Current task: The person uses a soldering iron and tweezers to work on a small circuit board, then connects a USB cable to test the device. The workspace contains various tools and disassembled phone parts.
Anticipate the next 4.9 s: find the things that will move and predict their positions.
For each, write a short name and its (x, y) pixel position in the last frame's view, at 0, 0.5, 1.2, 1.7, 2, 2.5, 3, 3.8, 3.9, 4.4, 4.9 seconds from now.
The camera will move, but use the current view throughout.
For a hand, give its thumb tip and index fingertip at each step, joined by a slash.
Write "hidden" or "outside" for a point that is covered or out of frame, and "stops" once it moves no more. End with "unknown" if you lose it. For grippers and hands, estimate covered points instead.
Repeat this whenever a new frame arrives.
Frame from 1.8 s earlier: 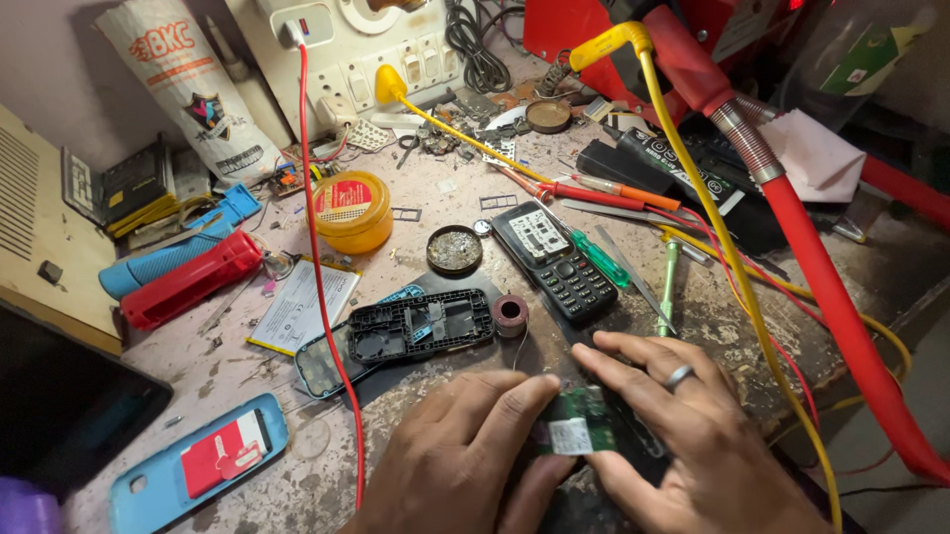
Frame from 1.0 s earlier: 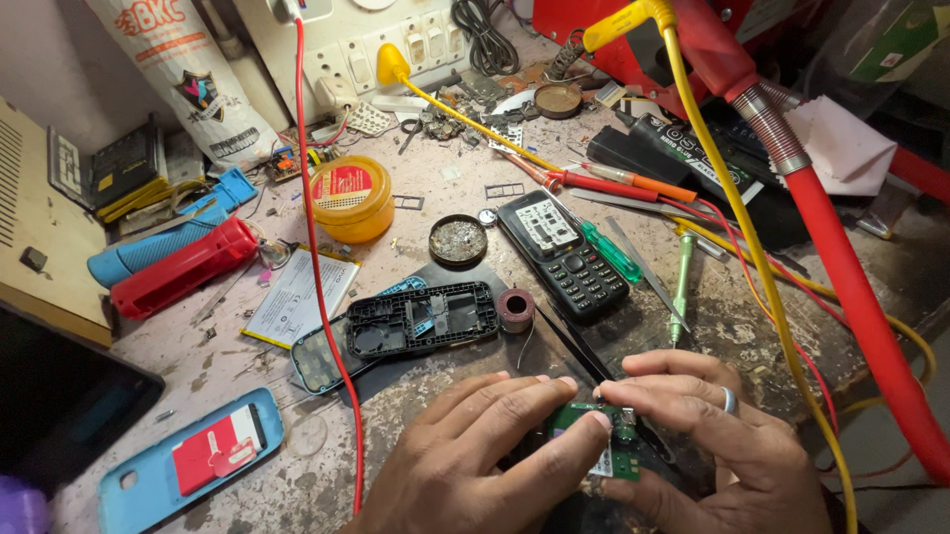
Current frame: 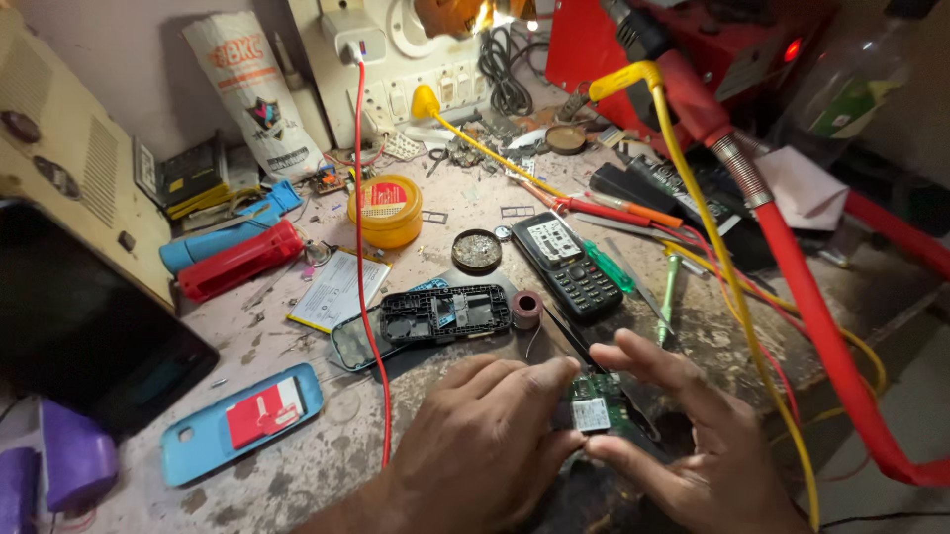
green phone circuit board with screen: (591, 403) (581, 418) (519, 361) (538, 359) (519, 361) (527, 366) (471, 310) (501, 320) (499, 316) (486, 321) (502, 328)
red and white phone battery: (264, 412) (264, 412) (264, 412) (264, 412) (264, 412) (264, 412) (264, 412) (398, 307) (418, 291) (529, 204) (531, 307)
left hand: (575, 445)/(568, 363) (571, 450)/(557, 349) (545, 395)/(543, 376) (551, 420)/(550, 359) (540, 384)/(546, 348) (543, 389)/(554, 352) (522, 433)/(538, 364) (525, 355)/(521, 300) (528, 356)/(524, 305) (481, 315)/(518, 306) (487, 323)/(540, 333)
right hand: (596, 449)/(627, 336) (587, 450)/(588, 374) (611, 393)/(582, 355) (604, 386)/(590, 353) (621, 374)/(599, 353) (608, 387)/(614, 352) (317, 442)/(311, 405) (208, 467)/(211, 387) (218, 469)/(213, 415) (520, 191)/(522, 144) (543, 303)/(523, 271)

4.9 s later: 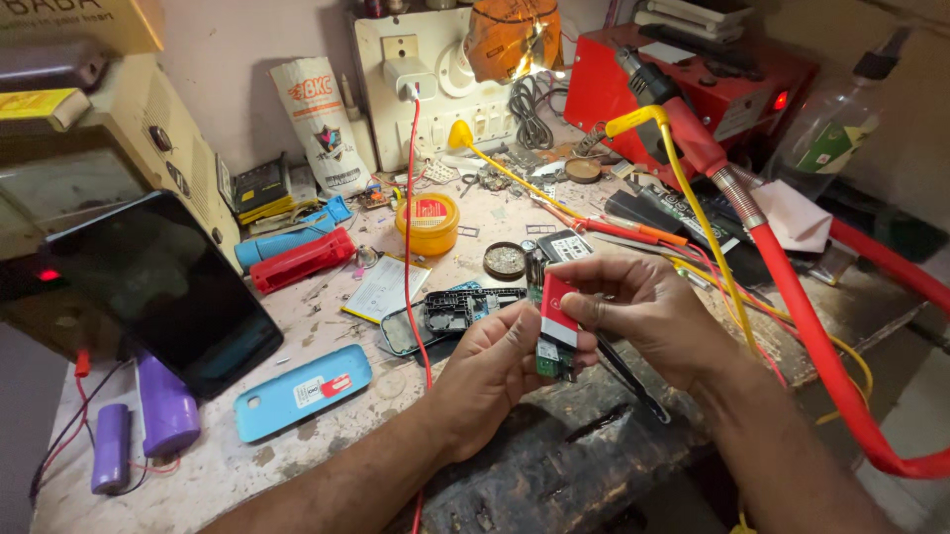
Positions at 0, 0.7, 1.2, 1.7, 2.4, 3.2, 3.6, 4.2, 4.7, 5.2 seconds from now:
green phone circuit board with screen: (540, 314) (540, 315) (534, 310) (541, 301) (539, 309) (529, 312) (525, 318) (527, 321) (528, 319) (511, 299)
red and white phone battery: (560, 309) (557, 328) (549, 320) (565, 309) hidden hidden hidden hidden hidden hidden
left hand: (530, 308)/(570, 322) (532, 314)/(577, 324) (545, 326)/(564, 306) (557, 333)/(547, 308) (551, 325)/(546, 314) (545, 323)/(541, 310) (540, 327)/(542, 309) (542, 335)/(550, 305) (546, 332)/(547, 310) (518, 297)/(517, 293)
right hand: (573, 300)/(555, 277) (564, 321)/(549, 298) (558, 336)/(544, 298) (548, 338)/(542, 288) (560, 349)/(551, 304) (500, 441)/(501, 391) (514, 464)/(512, 418) (572, 476)/(564, 433) (716, 504)/(696, 467) (583, 379)/(571, 358)

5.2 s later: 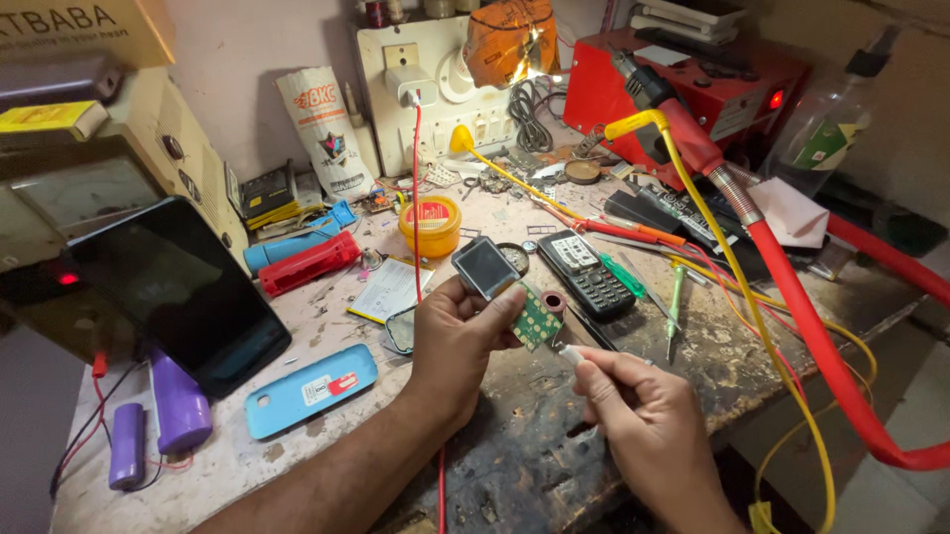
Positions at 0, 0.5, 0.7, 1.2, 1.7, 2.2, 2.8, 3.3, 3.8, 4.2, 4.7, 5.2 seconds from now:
green phone circuit board with screen: (509, 292) (506, 290) (506, 292) (506, 289) (507, 291) (506, 289) (511, 297) (514, 303) (514, 305) (521, 307) (534, 314) (530, 312)
left hand: (516, 289)/(515, 286) (514, 290)/(514, 283) (516, 289)/(515, 281) (516, 289)/(515, 283) (518, 289)/(516, 283) (517, 290)/(515, 283) (526, 299)/(520, 287) (531, 308)/(522, 296) (533, 311)/(524, 295) (537, 317)/(530, 296) (551, 328)/(542, 309) (549, 324)/(543, 299)
right hand: (581, 369)/(569, 349) (572, 365)/(556, 351) (572, 369)/(555, 370) (550, 367)/(532, 374) (547, 380)/(554, 365) (546, 379)/(554, 365) (543, 381)/(552, 375) (543, 380)/(551, 377) (548, 379)/(559, 375) (541, 384)/(561, 377) (542, 390)/(571, 384) (541, 397)/(569, 384)

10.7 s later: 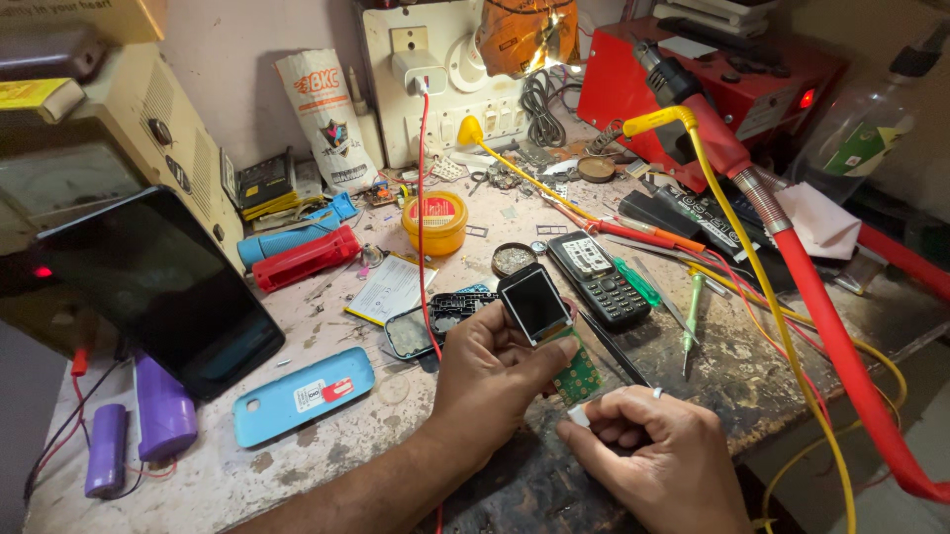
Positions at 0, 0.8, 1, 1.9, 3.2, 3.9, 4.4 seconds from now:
right hand: (564, 426)/(591, 412) (582, 422)/(595, 411) (627, 362)/(633, 348) (637, 380)/(636, 346) (643, 398)/(613, 359) (645, 397)/(614, 359) (658, 393)/(618, 357)

